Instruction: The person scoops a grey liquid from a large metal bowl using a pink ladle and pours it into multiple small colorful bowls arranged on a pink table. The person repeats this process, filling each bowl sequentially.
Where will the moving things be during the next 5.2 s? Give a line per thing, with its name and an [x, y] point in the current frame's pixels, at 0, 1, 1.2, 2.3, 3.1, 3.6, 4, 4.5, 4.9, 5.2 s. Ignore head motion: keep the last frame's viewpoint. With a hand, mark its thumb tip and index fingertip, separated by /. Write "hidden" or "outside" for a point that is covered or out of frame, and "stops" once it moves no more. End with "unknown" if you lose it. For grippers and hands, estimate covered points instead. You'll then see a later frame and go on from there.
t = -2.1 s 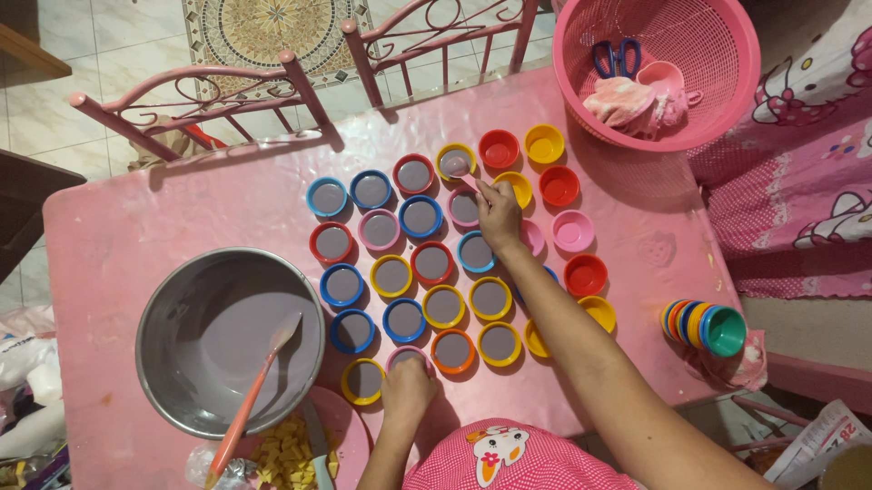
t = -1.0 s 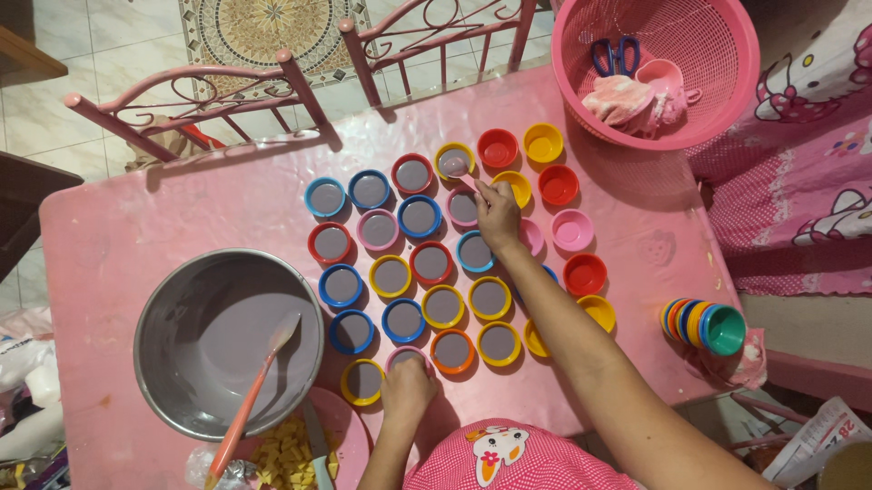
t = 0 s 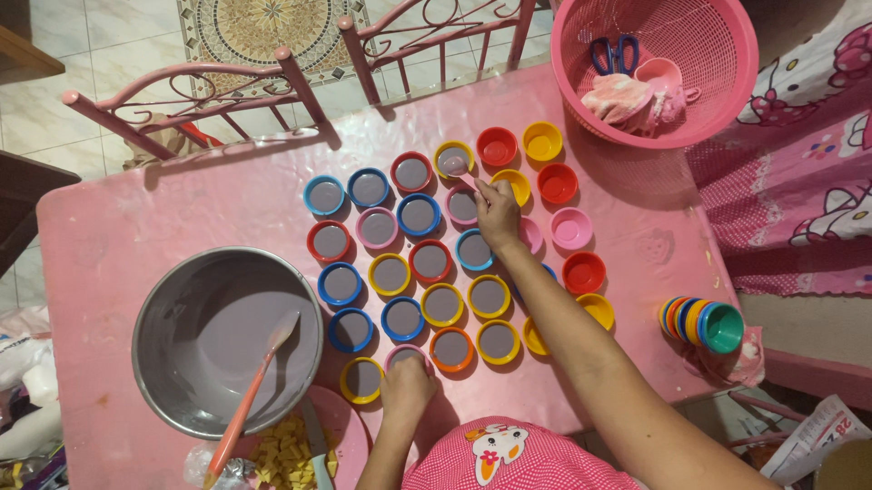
pink measuring scoop: [467, 178] [467, 178] [468, 178] [476, 170] [435, 236] [346, 330] [291, 352] [282, 365] [294, 350] [286, 350]
spatula with orange-pink handle: [251, 395] [251, 395] [251, 395] [251, 395] [251, 395] [251, 395] [251, 395] [249, 389] [214, 410] [206, 414]
left hand: [426, 376]/[424, 374] [425, 375]/[425, 373] [426, 376]/[425, 372] [430, 361]/[424, 375] [377, 406]/[378, 403] [308, 428]/[308, 429] [264, 416]/[262, 417] [244, 418]/[234, 424] [190, 455]/[190, 457] [200, 466]/[192, 470]
right hand: [478, 192]/[476, 176] [478, 192]/[475, 175] [477, 191]/[474, 176] [489, 185]/[490, 173] [447, 256]/[446, 253] [367, 345]/[361, 343] [310, 350]/[305, 339] [298, 359]/[299, 356] [307, 340]/[312, 342] [291, 340]/[299, 338]

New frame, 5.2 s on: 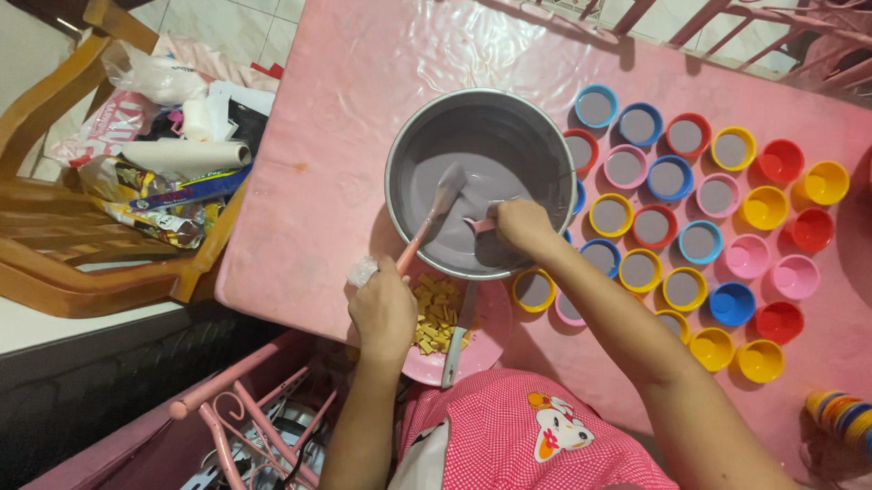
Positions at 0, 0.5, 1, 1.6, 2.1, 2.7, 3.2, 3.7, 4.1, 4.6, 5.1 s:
pink measuring scoop: [481, 226] [465, 228] [528, 184] [541, 177] [542, 183] [526, 189] [537, 216] [611, 274] [717, 341] [739, 365] [749, 372]
spatula with orange-pink handle: [420, 238] [415, 232] [452, 246] [480, 245] [460, 233] [465, 247] [468, 239] [465, 252] stops
left hand: [403, 279]/[392, 278] [400, 279]/[392, 270] [432, 293]/[428, 270] [448, 296]/[448, 271] [432, 292]/[428, 265] [444, 286]/[441, 266] [450, 271]/[438, 251] [557, 331]/[541, 322] [631, 367]/[612, 354] [674, 397]/[658, 370] [683, 407]/[661, 371]
right hand: [494, 220]/[497, 223] [484, 223]/[479, 229] [548, 187]/[542, 184] [560, 185]/[554, 177] [563, 193]/[556, 184] [550, 197]/[541, 187] [560, 228]/[551, 214] [633, 288]/[625, 273] [734, 359]/[731, 344] [750, 386]/[754, 373] [763, 386]/[760, 378]

